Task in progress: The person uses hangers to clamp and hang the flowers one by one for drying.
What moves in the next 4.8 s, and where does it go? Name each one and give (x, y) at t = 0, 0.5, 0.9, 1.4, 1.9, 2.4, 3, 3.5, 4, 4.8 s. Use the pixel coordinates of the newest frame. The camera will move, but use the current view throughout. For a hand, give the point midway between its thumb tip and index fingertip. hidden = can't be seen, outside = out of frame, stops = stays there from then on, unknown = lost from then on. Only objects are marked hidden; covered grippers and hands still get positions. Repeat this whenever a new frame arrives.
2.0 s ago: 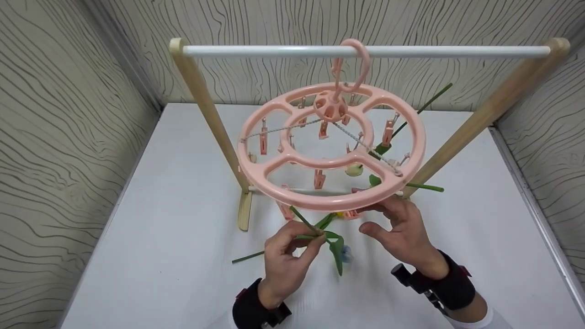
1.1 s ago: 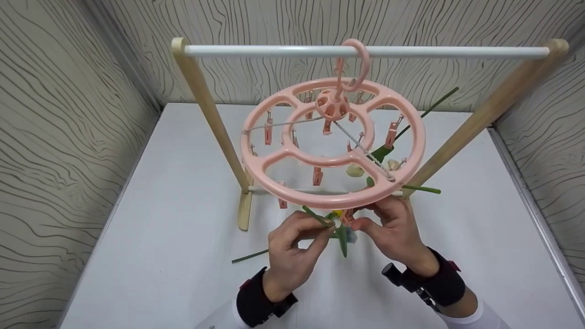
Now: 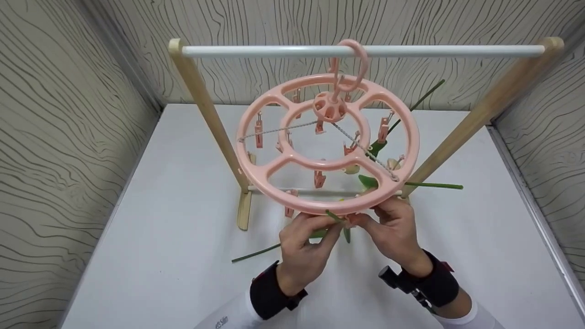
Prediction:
blue artificial tulip: (345, 227) (348, 223) (355, 218) (362, 216) (363, 213) (360, 213) (358, 213) (341, 217) stops
yellow artificial tulip: (314, 235) (314, 235) (314, 235) (314, 235) (314, 235) (294, 236) (293, 239) (293, 245) (296, 252) (297, 266)
left hand: (349, 227) (350, 226) (340, 238) (320, 247) (292, 247) (288, 254) (283, 250) (280, 251) (278, 249) (289, 254)
right hand: (357, 211) (360, 212) (370, 205) (378, 200) (379, 199) (377, 199) (374, 203) (380, 220) (344, 266) (321, 274)

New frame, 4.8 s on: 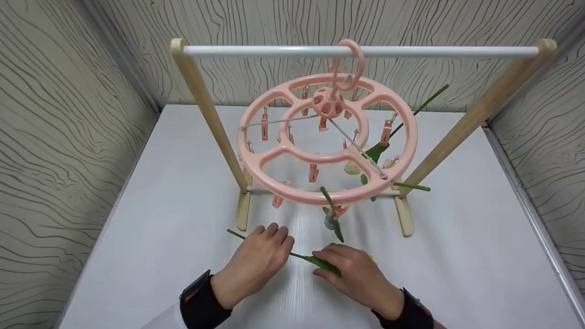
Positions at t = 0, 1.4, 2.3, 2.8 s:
yellow artificial tulip: (303, 258) (307, 251) (300, 251) (293, 250)
left hand: (288, 253) (295, 247) (297, 244) (291, 243)
right hand: (319, 273) (324, 272) (329, 260) (326, 245)

